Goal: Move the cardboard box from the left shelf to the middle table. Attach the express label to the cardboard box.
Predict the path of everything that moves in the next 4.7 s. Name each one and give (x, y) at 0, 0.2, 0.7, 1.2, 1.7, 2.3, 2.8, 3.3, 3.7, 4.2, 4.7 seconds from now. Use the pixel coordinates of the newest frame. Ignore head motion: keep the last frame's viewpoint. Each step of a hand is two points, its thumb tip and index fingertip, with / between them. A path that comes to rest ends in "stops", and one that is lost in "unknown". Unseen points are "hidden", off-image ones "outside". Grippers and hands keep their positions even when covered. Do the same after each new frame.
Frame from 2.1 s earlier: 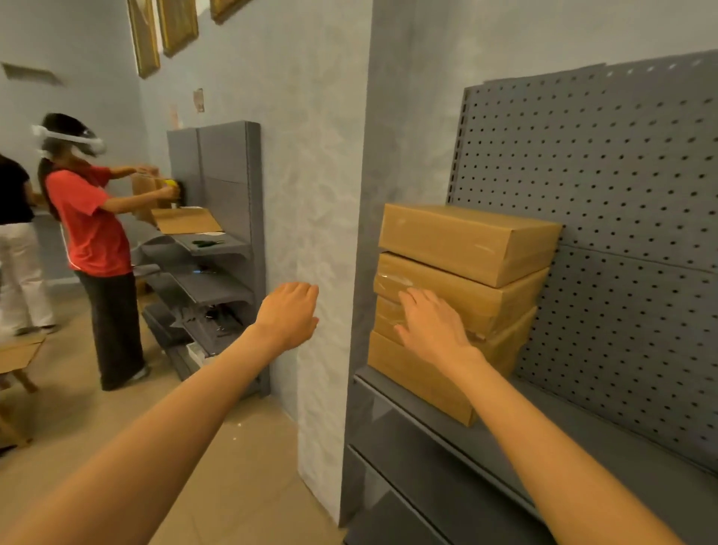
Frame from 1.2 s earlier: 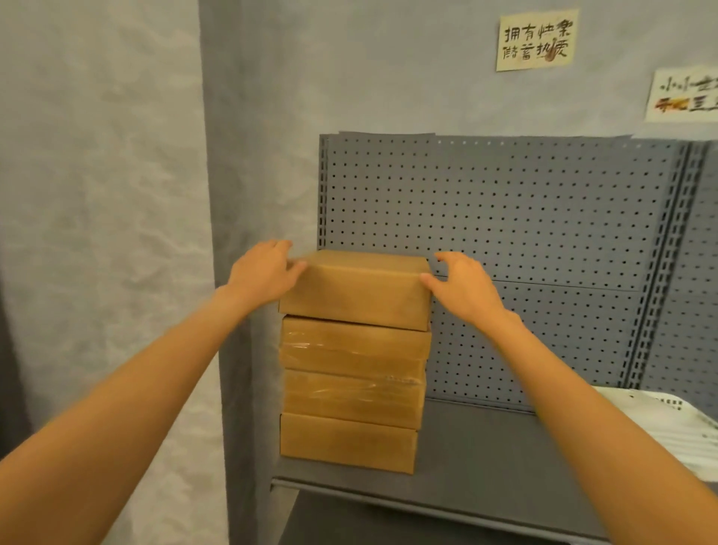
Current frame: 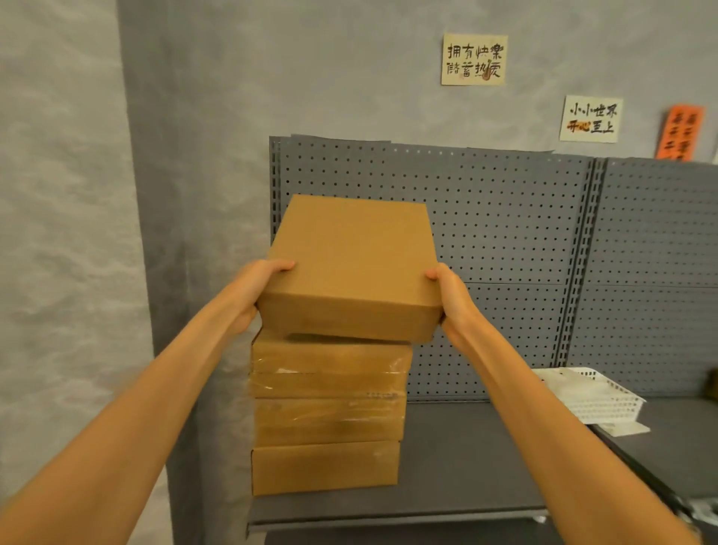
brown cardboard box: (352, 267) (389, 251) (505, 302) (510, 370) (487, 429) (474, 421) stops
white printed express label: hidden hidden (583, 450) (583, 450) (583, 450) (583, 450) (583, 450) (583, 450) (573, 449) (584, 440) (543, 378)
left hand: (295, 261)/(289, 264) (324, 258)/(306, 255) (449, 309)/(421, 294) (464, 369)/(435, 364) (447, 420)/(423, 431) (437, 409)/(412, 420) (479, 405)/(466, 387) (488, 403)/(479, 390) (489, 404)/(480, 389) (488, 403)/(479, 389) (496, 392)/(501, 391)
right hand: (428, 274)/(417, 275) (469, 279)/(461, 272) (587, 321)/(587, 320) (571, 375)/(565, 380) (527, 416)/(525, 424) (509, 406)/(510, 419) (511, 404)/(516, 415) (566, 424)/(573, 440) (591, 450)/(608, 464) (612, 438)/(613, 455) (569, 379)/(564, 392)

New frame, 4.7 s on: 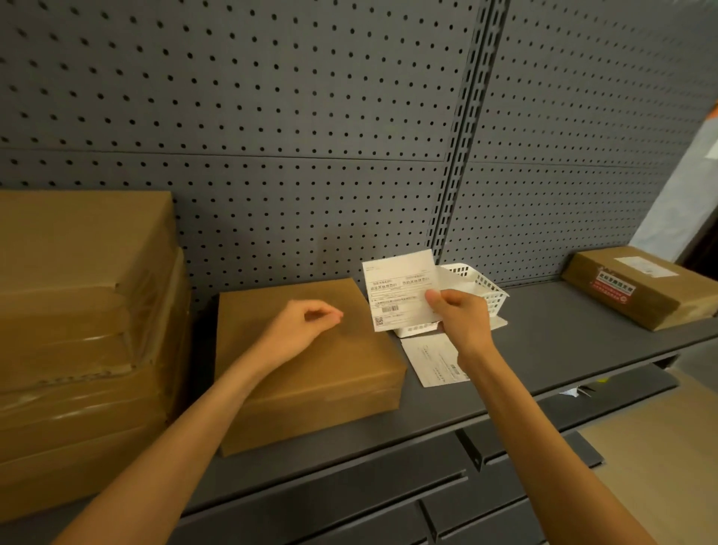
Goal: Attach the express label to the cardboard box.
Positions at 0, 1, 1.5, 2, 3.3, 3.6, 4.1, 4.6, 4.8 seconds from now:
white printed express label: (402, 290) (367, 279) (368, 285) (364, 291) (337, 305) (347, 300) (351, 304) (350, 305) (350, 287)
translucent label backing paper: hidden hidden hidden hidden (357, 314) (371, 303) (406, 298) (423, 287) (438, 279)
left hand: (337, 317)/(346, 314) (335, 320)/(338, 319) (334, 322)/(338, 323) (333, 326)/(334, 325) (332, 321)/(335, 326) (323, 313)/(327, 321) (310, 306)/(315, 313) (306, 299)/(310, 306) (313, 281)/(317, 287)
right hand: (430, 291)/(422, 308) (391, 282)/(383, 287) (390, 290)/(383, 295) (387, 297)/(394, 293) (361, 305)/(353, 309) (388, 291)/(382, 300) (437, 292)/(431, 302) (471, 279)/(462, 286) (488, 273)/(480, 278)

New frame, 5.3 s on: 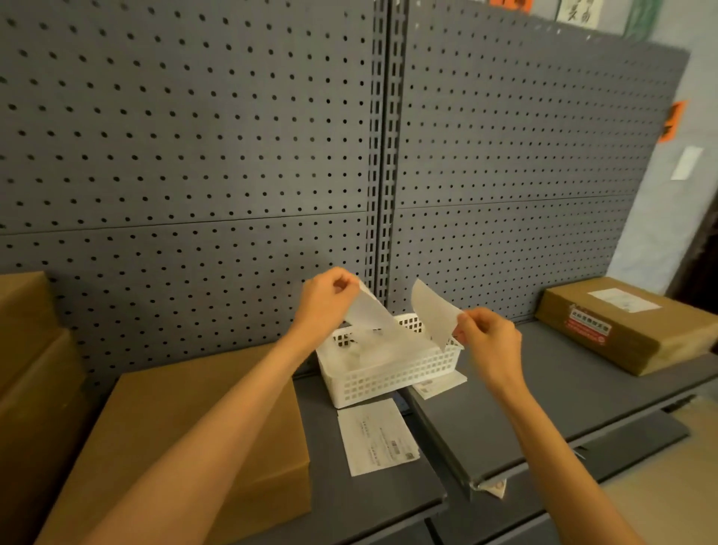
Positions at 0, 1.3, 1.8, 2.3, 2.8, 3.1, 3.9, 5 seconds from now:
white printed express label: (368, 311) (329, 303) (265, 315) (210, 340) (192, 375) (197, 386) (197, 393) (201, 393)
translucent label backing paper: (434, 314) hidden (380, 335) stops
left hand: (354, 282)/(357, 292) (319, 290)/(329, 305) (247, 329)/(252, 327) (181, 349)/(193, 347) (160, 395)/(168, 387) (158, 408)/(155, 391) (163, 425)/(153, 381) (167, 402)/(163, 379)
right hand: (461, 319)/(452, 326) (347, 306)/(338, 309) (247, 352)/(238, 339) (232, 342)/(245, 343) (216, 370)/(218, 384) (220, 381)/(227, 396) (217, 386)/(226, 396) (219, 388)/(227, 399)

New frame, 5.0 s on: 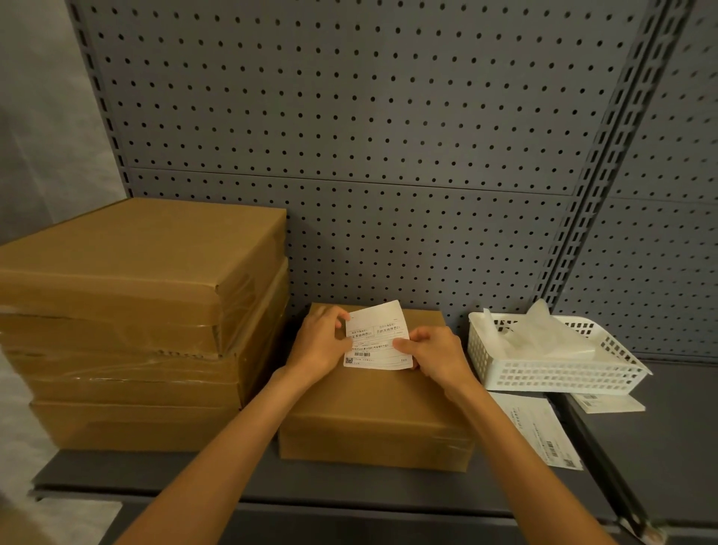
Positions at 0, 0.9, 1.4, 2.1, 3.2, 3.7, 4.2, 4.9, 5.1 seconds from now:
left hand: (350, 336)/(348, 316) (364, 331)/(359, 309) (368, 342)/(361, 318) (341, 329)/(342, 308) (341, 333)/(340, 314) (371, 337)/(367, 314) (361, 356)/(362, 328) (357, 355)/(361, 327) (356, 356)/(352, 324)
right hand: (395, 337)/(398, 348) (397, 330)/(398, 351) (403, 331)/(398, 341) (383, 322)/(388, 314) (405, 343)/(408, 319) (406, 341)/(407, 320) (406, 341)/(411, 318) (409, 352)/(406, 328) (409, 352)/(406, 327)

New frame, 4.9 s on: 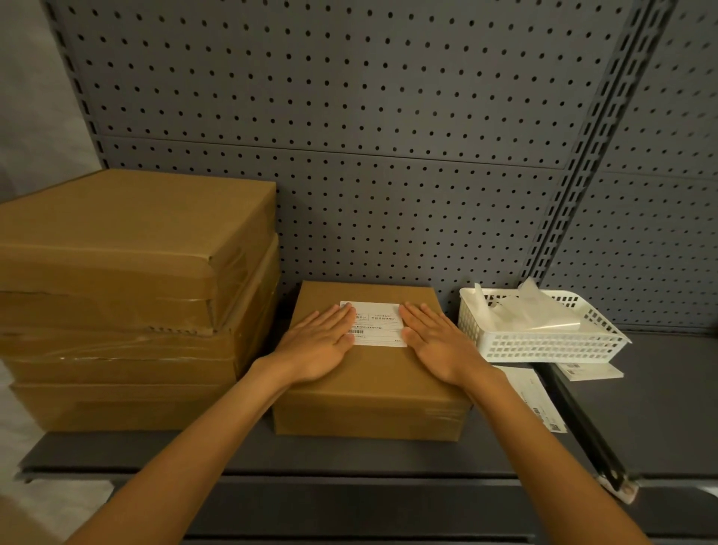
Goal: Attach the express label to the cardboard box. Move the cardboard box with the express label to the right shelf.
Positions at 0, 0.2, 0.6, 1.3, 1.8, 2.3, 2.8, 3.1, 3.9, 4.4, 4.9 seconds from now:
brown cardboard box: (370, 357) (370, 357) (370, 357) (370, 357) (370, 357) (370, 357) (370, 357) (370, 357) (381, 371) (386, 361) (525, 330)
white printed express label: (374, 324) (374, 324) (374, 324) (374, 324) (374, 324) (374, 324) (374, 324) (374, 324) (386, 337) (393, 328) (548, 313)
left hand: (352, 330)/(355, 303) (350, 331)/(345, 300) (346, 316)/(344, 287) (350, 313)/(345, 289) (348, 313)/(345, 289) (350, 313)/(345, 288) (345, 334)/(340, 301) (342, 334)/(335, 302) (320, 357)/(307, 359) (330, 355)/(313, 354) (412, 342)/(401, 307)
right hand: (403, 326)/(399, 303) (403, 326)/(399, 302) (403, 325)/(400, 302) (376, 321)/(375, 296) (378, 318)/(382, 298) (389, 331)/(394, 303) (394, 330)/(397, 303) (394, 331)/(399, 303) (442, 354)/(442, 353) (454, 359)/(450, 359) (655, 419)/(639, 363)

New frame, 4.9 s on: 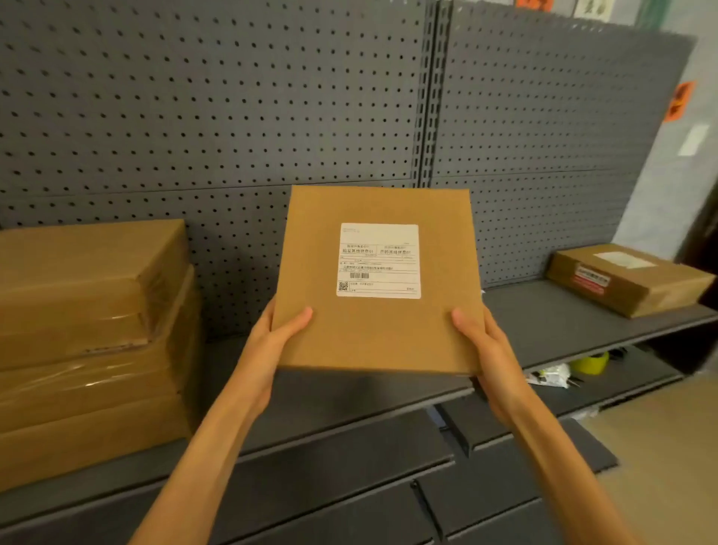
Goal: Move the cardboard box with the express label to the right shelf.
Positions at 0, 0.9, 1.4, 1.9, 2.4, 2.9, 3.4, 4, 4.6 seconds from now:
brown cardboard box: (379, 280) outside outside outside outside outside outside (707, 235) outside
white printed express label: (379, 261) outside outside outside outside outside outside (708, 216) outside
left hand: (311, 306)/(302, 289) outside outside outside outside outside/(695, 203) (690, 228)/(659, 223) (653, 240)/(613, 241) (656, 241)/(627, 241)
right hand: (453, 310)/(452, 287) outside outside outside outside outside outside (705, 233)/(684, 236) (699, 232)/(681, 236)

